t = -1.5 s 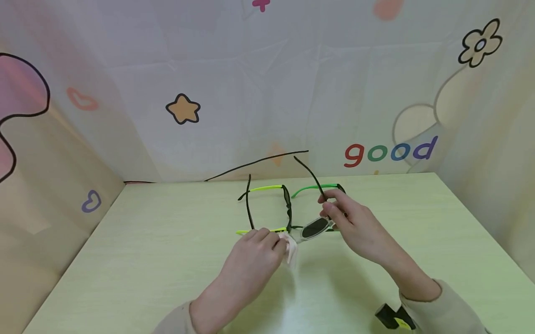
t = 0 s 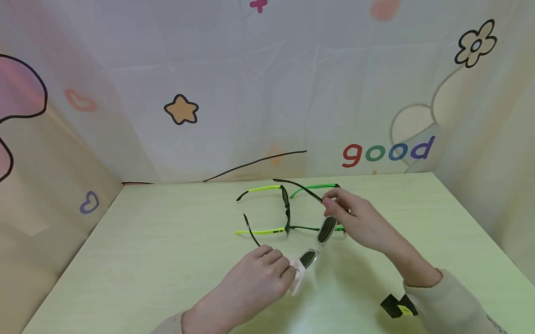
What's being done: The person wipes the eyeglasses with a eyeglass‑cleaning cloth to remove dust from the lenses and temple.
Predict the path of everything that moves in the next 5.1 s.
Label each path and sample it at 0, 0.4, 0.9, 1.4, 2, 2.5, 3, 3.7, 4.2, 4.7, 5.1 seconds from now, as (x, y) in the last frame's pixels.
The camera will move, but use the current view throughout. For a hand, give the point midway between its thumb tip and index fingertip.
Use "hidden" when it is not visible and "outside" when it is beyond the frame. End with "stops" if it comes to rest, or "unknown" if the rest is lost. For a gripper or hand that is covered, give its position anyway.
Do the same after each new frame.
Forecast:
clear-framed sunglasses with black temples: (318, 247) (313, 237) (307, 230) (307, 230) (316, 229) (322, 229) (329, 231) (321, 230) (315, 231) (324, 230) (332, 230)
white cleaning cloth: (298, 276) (299, 270) (299, 263) (303, 263) (300, 267) (285, 263) (279, 263) (289, 268) (301, 272) (292, 266) (281, 261)
left hand: (283, 263) (286, 259) (287, 254) (295, 256) (289, 256) (278, 252) (274, 254) (285, 252) (296, 257) (288, 255) (278, 253)
right hand: (320, 201) (316, 201) (305, 213) (303, 213) (310, 213) (316, 213) (322, 213) (316, 214) (311, 213) (317, 211) (324, 209)

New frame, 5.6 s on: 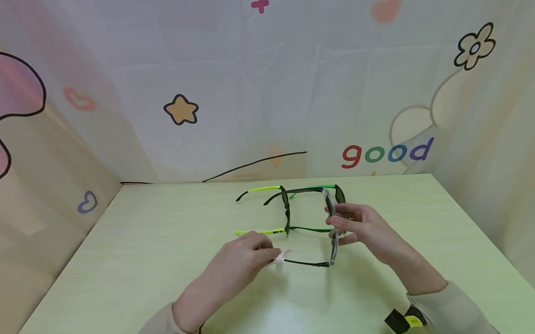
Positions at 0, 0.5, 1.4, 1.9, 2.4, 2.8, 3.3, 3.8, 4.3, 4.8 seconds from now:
clear-framed sunglasses with black temples: (334, 232) (328, 232) (316, 232) (322, 231) (330, 233) (336, 233) (344, 236) (333, 247) (328, 250) (320, 257)
white cleaning cloth: (280, 260) (286, 264) (302, 270) (295, 265) (290, 266) (283, 266) (261, 241) (260, 231) (258, 225) (265, 225)
left hand: (278, 252) (283, 256) (297, 258) (290, 257) (286, 260) (279, 258) (259, 235) (259, 227) (258, 220) (266, 220)
right hand: (327, 212) (322, 213) (311, 211) (316, 210) (322, 212) (327, 211) (334, 216) (323, 227) (317, 232) (308, 238)

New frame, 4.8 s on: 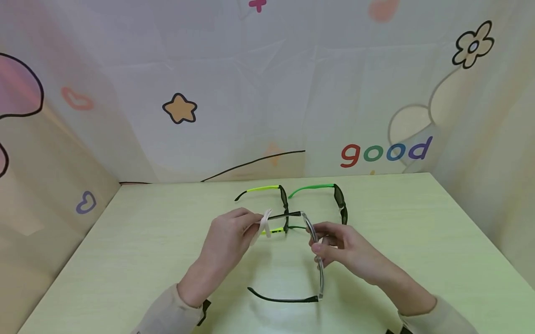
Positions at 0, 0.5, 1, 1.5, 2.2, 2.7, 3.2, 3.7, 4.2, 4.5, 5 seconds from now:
clear-framed sunglasses with black temples: (318, 256) (306, 262) (304, 260) (317, 252) (326, 249) (320, 254) (311, 256) (309, 259) (318, 256) (323, 251) (328, 247)
white cleaning cloth: (264, 225) (280, 223) (282, 218) (268, 215) (262, 217) (266, 215) (278, 217) (287, 223) (276, 221) (267, 220) (261, 220)
left hand: (265, 220) (277, 219) (280, 215) (267, 213) (262, 215) (266, 213) (276, 213) (286, 217) (274, 218) (266, 218) (261, 216)
right hand: (307, 237) (295, 240) (295, 238) (309, 230) (317, 228) (310, 232) (302, 233) (299, 239) (308, 234) (314, 230) (318, 226)

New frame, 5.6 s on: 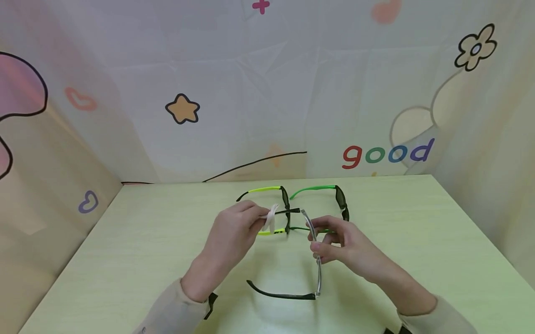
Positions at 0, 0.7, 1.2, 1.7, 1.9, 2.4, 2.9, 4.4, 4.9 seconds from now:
clear-framed sunglasses with black temples: (317, 253) (303, 259) (311, 255) (314, 247) (314, 244) (312, 239) (312, 230) (261, 216) (239, 210)
white cleaning cloth: (270, 219) (279, 222) (268, 224) (250, 228) (244, 231) (248, 236) (269, 255) (251, 249) (230, 240)
left hand: (269, 215) (277, 219) (266, 222) (251, 225) (245, 226) (248, 230) (268, 249) (251, 242) (230, 232)
right hand: (307, 232) (293, 239) (300, 234) (303, 227) (303, 225) (304, 222) (307, 213) (311, 232) (321, 240)

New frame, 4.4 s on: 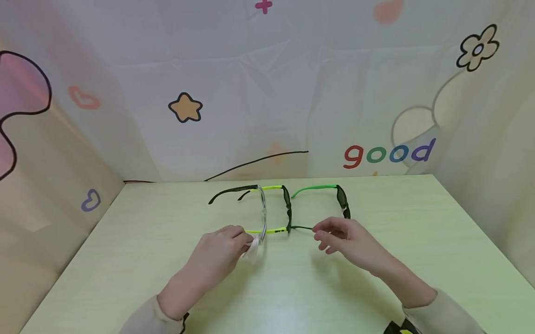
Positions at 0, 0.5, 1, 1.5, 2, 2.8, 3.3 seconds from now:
clear-framed sunglasses with black temples: (263, 214) (241, 209) (236, 211) stops
white cleaning cloth: (253, 247) (232, 239) (224, 235) (223, 234) (220, 232) (212, 240) (210, 258)
left hand: (253, 241) (232, 231) (228, 228) (229, 225) (227, 223) (216, 235) (212, 249)
right hand: (313, 230) (323, 239) (326, 244) (325, 247) (326, 246) (331, 245) (331, 250)

